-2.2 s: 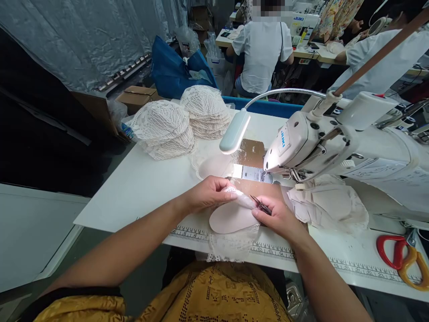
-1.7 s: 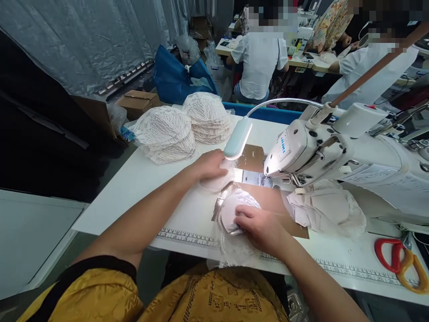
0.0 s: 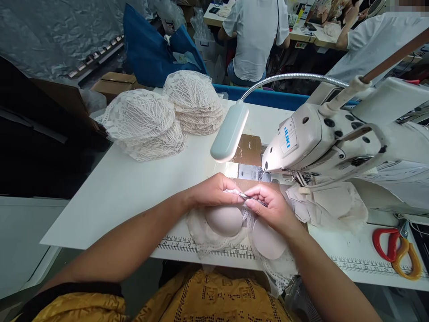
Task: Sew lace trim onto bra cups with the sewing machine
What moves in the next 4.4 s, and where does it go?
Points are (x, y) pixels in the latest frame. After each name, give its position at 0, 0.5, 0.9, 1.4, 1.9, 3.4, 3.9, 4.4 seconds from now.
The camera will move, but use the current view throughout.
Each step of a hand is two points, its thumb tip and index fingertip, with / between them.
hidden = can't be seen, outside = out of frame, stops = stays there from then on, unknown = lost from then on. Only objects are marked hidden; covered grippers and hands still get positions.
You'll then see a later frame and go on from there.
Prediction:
lace-covered bra cup: (270, 243) (272, 244) (271, 249) (269, 250) (270, 248) (269, 250) (116, 126) (134, 133)
lace-covered bra cup: (221, 224) (222, 224) (213, 219) (222, 223) (223, 220) (209, 245) (29, 124) (115, 124)
black thread snips: (253, 199) (251, 200) (253, 194) (255, 194) (251, 191) (297, 229) (192, 135) (204, 129)
left hand: (246, 201)/(241, 206) (244, 201)/(244, 204) (219, 197)/(226, 187) (241, 203)/(242, 199) (244, 195)/(244, 197) (214, 219)/(209, 224) (1, 113)/(23, 118) (157, 136)/(145, 99)
right hand: (246, 202)/(243, 198) (244, 201)/(243, 191) (244, 200)/(244, 208) (245, 195)/(240, 192) (253, 197)/(249, 190) (281, 225)/(287, 233) (183, 138)/(173, 131) (205, 134)/(193, 118)

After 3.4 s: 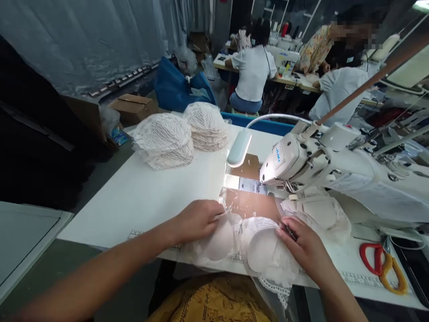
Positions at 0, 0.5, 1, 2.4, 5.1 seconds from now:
lace-covered bra cup: (266, 251) (164, 139) (160, 145) hidden hidden
lace-covered bra cup: (216, 240) (129, 136) (151, 139) hidden hidden
lace-covered bra cup: hidden hidden hidden (328, 216) (157, 211)
black thread snips: (290, 232) (210, 148) (213, 145) (360, 227) (309, 255)
left hand: (219, 220)/(215, 224) (112, 128)/(116, 131) (177, 148)/(172, 121) (359, 225)/(359, 213) (247, 316)/(262, 259)
right hand: (277, 228)/(281, 236) (204, 150)/(196, 145) (214, 149)/(206, 136) (361, 230)/(359, 215) (272, 300)/(265, 293)

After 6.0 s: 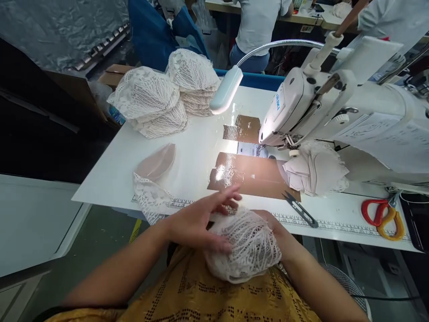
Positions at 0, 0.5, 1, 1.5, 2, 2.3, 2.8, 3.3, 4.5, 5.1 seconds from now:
lace-covered bra cup: (245, 245) (241, 214) (233, 194) (237, 201) (229, 215) (231, 216) (233, 215) (208, 153) (235, 158) (234, 154)
left hand: (233, 255)/(241, 188) (229, 209)/(231, 217) (224, 195)/(240, 185) (210, 229)/(215, 229) (231, 214)/(236, 202) (233, 199)/(236, 201) (242, 199)/(242, 199) (210, 139)/(205, 146) (254, 159)/(259, 156) (253, 155)/(258, 151)
right hand: (241, 242)/(244, 241) (258, 193)/(250, 204) (248, 193)/(249, 205) (253, 196)/(257, 196) (239, 200)/(242, 208) (238, 199)/(241, 205) (244, 194)/(245, 201) (276, 173)/(271, 173) (265, 168)/(255, 160) (267, 171)/(253, 157)

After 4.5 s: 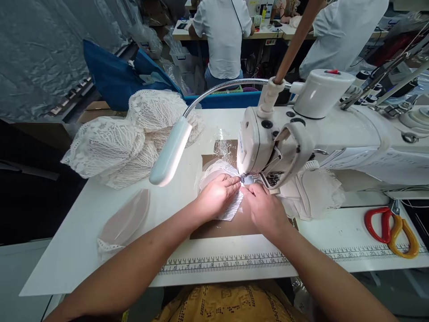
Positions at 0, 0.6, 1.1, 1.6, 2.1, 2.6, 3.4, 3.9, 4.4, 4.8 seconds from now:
lace-covered bra cup: (221, 188) (220, 184) (211, 187) (194, 205) (186, 205) (120, 220) stops
lace-covered bra cup: (125, 224) (125, 224) (125, 224) (115, 259) (224, 278) (264, 249) (231, 284) (225, 266) (224, 263) (213, 276)
left hand: (239, 192)/(244, 186) (237, 187)/(242, 180) (229, 201)/(230, 183) (96, 243)/(104, 242) (199, 231)/(202, 226) (175, 271)/(171, 221) (198, 295)/(202, 228) (194, 262)/(203, 250) (220, 297)/(225, 270) (194, 303)/(198, 248)
right hand: (254, 198)/(242, 188) (257, 201)/(240, 186) (255, 199)/(242, 188) (246, 210)/(238, 199) (226, 255)/(212, 240) (228, 318)/(230, 293) (223, 263)/(216, 249) (242, 239)/(234, 244) (231, 248)/(236, 248) (219, 279)/(216, 273)

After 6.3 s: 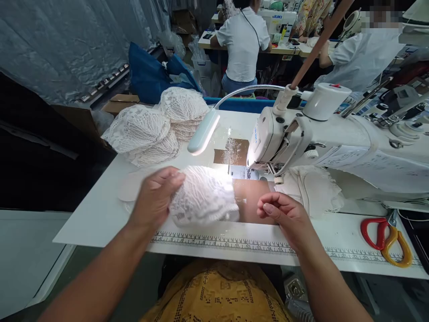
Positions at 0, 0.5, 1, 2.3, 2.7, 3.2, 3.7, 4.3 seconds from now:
lace-covered bra cup: (203, 196) (224, 180) (226, 188) (229, 174) (229, 207) (233, 210) (231, 205) (231, 193)
left hand: (192, 179)/(186, 189) (250, 195)/(250, 208) unknown
right hand: (263, 205)/(259, 203) (262, 191)/(250, 190) (258, 194)/(248, 190) (263, 195)/(249, 182) (262, 194)/(250, 190) (262, 194)/(250, 186) (263, 192)/(251, 184) (265, 193)/(255, 190)

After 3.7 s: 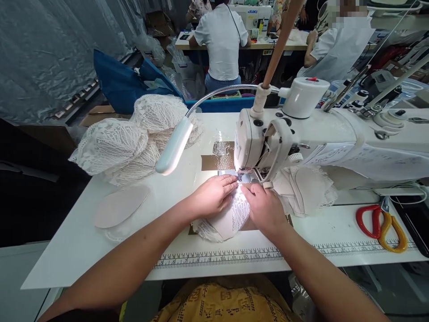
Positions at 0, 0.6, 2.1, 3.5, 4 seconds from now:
lace-covered bra cup: (225, 215) (223, 202) (223, 201) (221, 196) (216, 182)
left hand: (232, 197)/(241, 186) (235, 203)/(230, 209) (233, 211)/(242, 209) (225, 200)/(239, 188) (227, 187)/(238, 181)
right hand: (256, 196)/(243, 189) (258, 197)/(247, 195) (262, 219)/(245, 209) (260, 209)/(245, 208) (253, 199)/(240, 192)

